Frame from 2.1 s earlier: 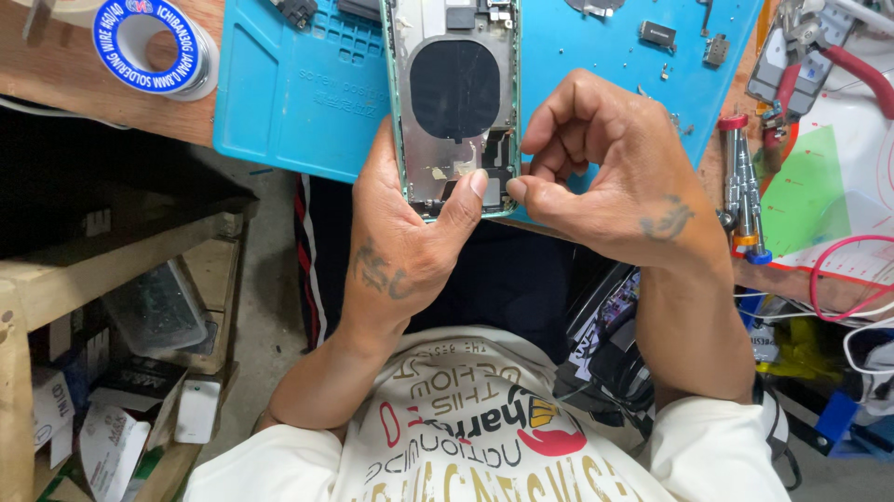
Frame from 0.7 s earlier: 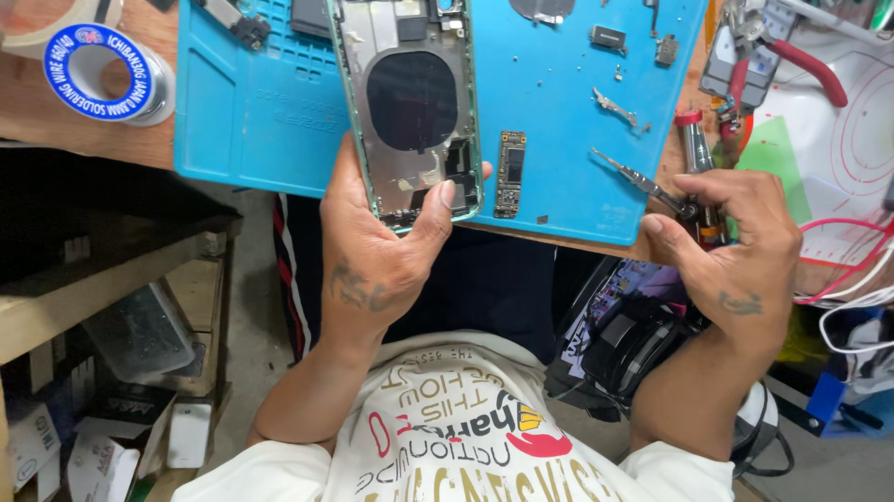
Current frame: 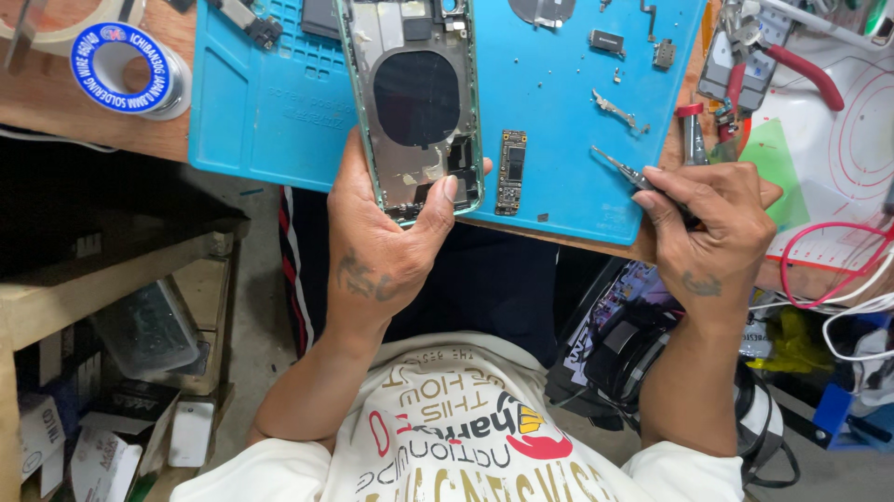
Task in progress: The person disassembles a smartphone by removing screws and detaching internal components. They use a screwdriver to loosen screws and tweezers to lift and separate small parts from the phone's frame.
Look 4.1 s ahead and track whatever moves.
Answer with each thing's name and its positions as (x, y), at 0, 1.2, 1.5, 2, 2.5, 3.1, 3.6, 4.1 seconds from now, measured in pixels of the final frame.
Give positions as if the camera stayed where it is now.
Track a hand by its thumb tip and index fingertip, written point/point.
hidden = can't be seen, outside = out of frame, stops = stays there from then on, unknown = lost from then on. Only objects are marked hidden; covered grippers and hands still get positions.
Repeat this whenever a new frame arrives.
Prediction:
black-capped silver screwdriver: (648, 187) (553, 233) stops
right hand: (635, 196)/(653, 177) (559, 240)/(558, 216) stops

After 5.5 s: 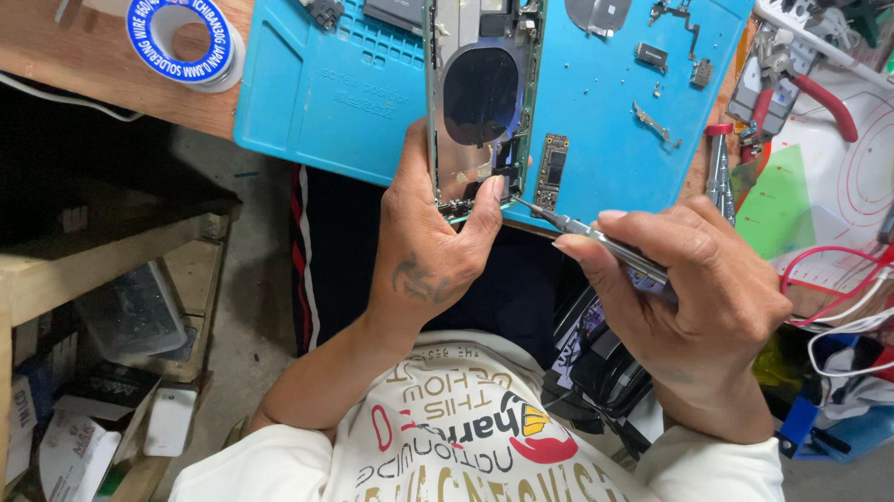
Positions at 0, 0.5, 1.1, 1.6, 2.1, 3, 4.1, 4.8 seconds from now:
green smartphone frame: (482, 95) (481, 95) (492, 100) (492, 99) (490, 101) (490, 95) (473, 90) (465, 85)
black-capped silver screwdriver: (603, 247) (603, 248) (592, 265) (591, 262) (584, 263) (575, 258) (624, 267) (708, 161)
left hand: (498, 179)/(473, 111) (509, 172)/(481, 121) (518, 178)/(484, 125) (515, 179)/(485, 125) (513, 177)/(481, 120) (514, 172)/(483, 125) (484, 178)/(476, 120) (482, 172)/(479, 124)
right hand: (561, 239)/(623, 214) (582, 231)/(627, 212) (572, 263)/(614, 219) (570, 256)/(610, 219) (567, 259)/(597, 218) (556, 264)/(581, 211) (600, 261)/(671, 247) (684, 172)/(747, 162)

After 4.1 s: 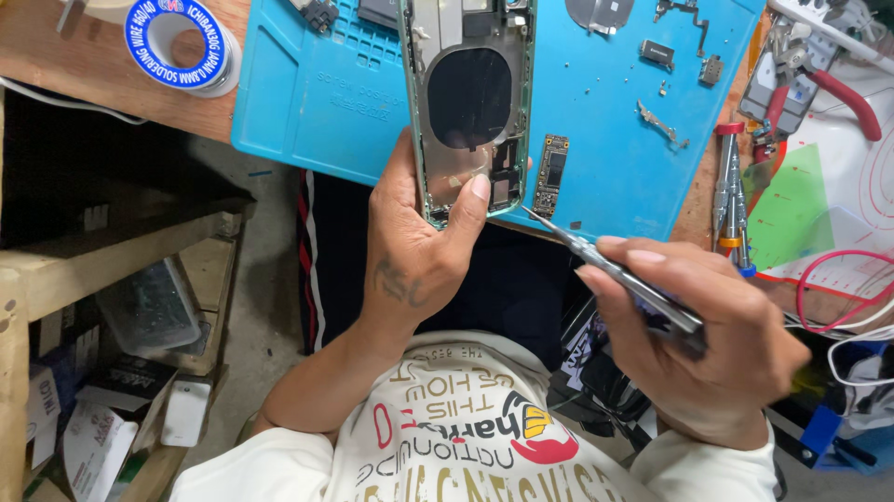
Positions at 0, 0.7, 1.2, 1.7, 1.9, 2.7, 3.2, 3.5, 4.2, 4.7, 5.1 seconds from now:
black-capped silver screwdriver: (617, 275) (707, 167) (703, 127) (695, 123) (693, 135) (616, 226) (607, 225) (605, 221) (602, 223) (548, 246) (557, 254)
right hand: (594, 268)/(664, 255) (683, 178)/(746, 168) (679, 132)/(739, 116) (673, 131)/(731, 112) (672, 144)/(742, 126) (599, 231)/(660, 202) (593, 232)/(649, 202) (590, 228)/(649, 197) (584, 227)/(640, 199) (548, 251)/(578, 236) (525, 270)/(574, 197)

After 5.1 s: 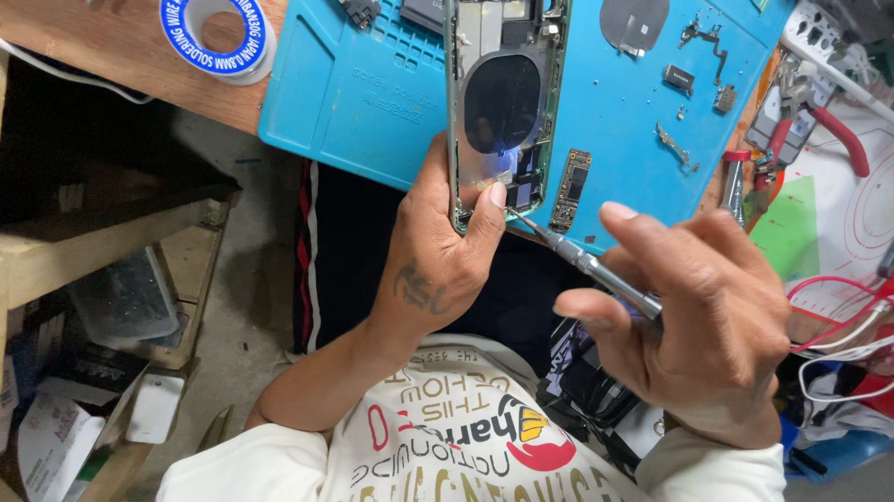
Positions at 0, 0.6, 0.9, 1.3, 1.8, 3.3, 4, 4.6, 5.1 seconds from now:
green smartphone frame: (503, 100) (507, 102) (500, 98) (493, 100) (483, 92) (492, 80) (494, 82) (492, 89) (480, 89)
black-capped silver screwdriver: (594, 268) (591, 274) (616, 279) (707, 286) (878, 150) (826, 245) (802, 255) (780, 264) (780, 264)
red-capped silver screwdriver: hidden hidden hidden hidden hidden (735, 189) (746, 186) (786, 175) (746, 308)
left hand: (499, 187)/(495, 129) (497, 187)/(495, 124) (490, 184)/(500, 142) (506, 184)/(503, 130) (498, 184)/(495, 131) (511, 169)/(507, 117) (490, 166)/(491, 175) (492, 176)/(493, 168) (493, 178)/(488, 137)
right hand: (556, 280)/(621, 212) (560, 255)/(606, 237) (562, 261)/(618, 251) (617, 267)/(690, 261) (721, 178)/(777, 181) (717, 226)/(745, 223) (737, 179)/(751, 174) (786, 187)/(816, 176) (782, 293)/(776, 269)

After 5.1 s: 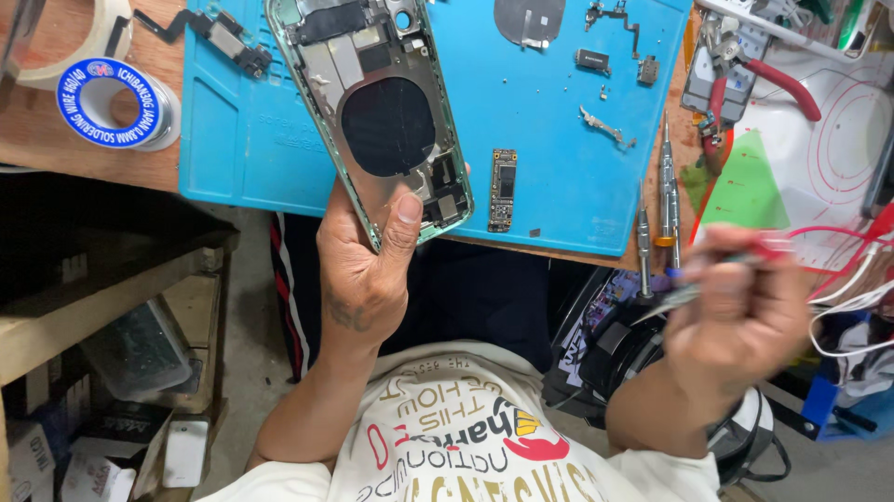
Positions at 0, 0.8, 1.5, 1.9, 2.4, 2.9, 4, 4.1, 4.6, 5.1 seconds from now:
red-capped silver screwdriver: (698, 283) (733, 229) (607, 80) (599, 78) (626, 103) (579, 209) (558, 207) stops
left hand: (412, 200)/(406, 161) (413, 201)/(415, 187) (413, 213)/(419, 206) (409, 215)/(420, 176) (406, 216)/(416, 164) (405, 216)/(414, 162) (403, 218)/(413, 159) stops
right hand: (725, 264)/(723, 240) (746, 219)/(750, 206) (573, 88)/(672, 27) (574, 90)/(665, 26) (596, 116)/(709, 59) (563, 213)/(661, 169) (544, 208)/(628, 169) stops

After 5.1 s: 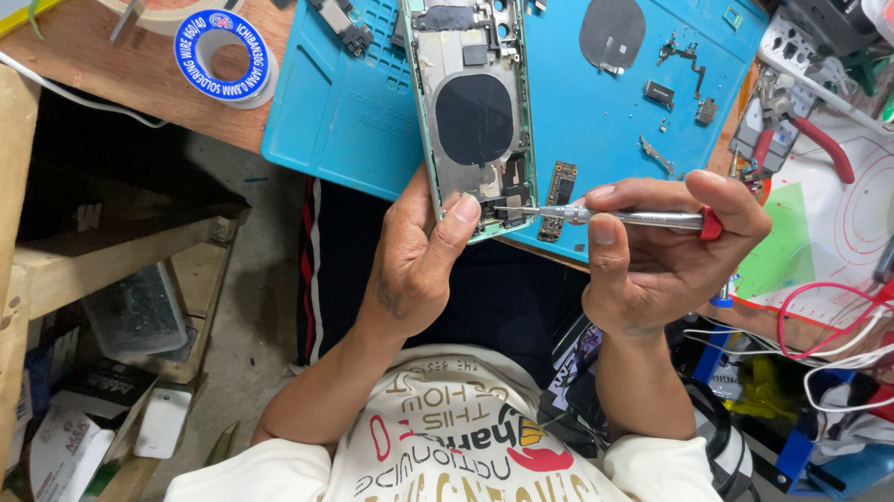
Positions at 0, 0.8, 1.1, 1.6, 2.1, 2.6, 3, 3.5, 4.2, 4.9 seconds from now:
green smartphone frame: (474, 113) (479, 114) (475, 112) (479, 116) (481, 113) (481, 113) (476, 114) (472, 111) (476, 120) (508, 139)
red-capped silver screwdriver: (615, 216) (612, 219) (636, 227) (611, 225) (594, 246) (577, 261) (580, 259) (573, 251) (723, 274) (594, 244)
left hand: (469, 204)/(483, 149) (491, 204)/(490, 158) (484, 200)/(491, 156) (482, 201)/(495, 163) (458, 195)/(484, 151) (457, 196)/(482, 145) (460, 194)/(484, 136) (457, 193)/(480, 139) (468, 208)/(485, 156) (491, 231)/(504, 182)
right hand: (606, 217)/(696, 189) (603, 218)/(689, 192) (625, 227)/(723, 204) (601, 224)/(694, 202) (566, 238)/(674, 206) (551, 268)/(588, 198) (554, 257)/(586, 196) (553, 230)/(566, 194) (665, 259)/(653, 256) (545, 251)/(552, 244)

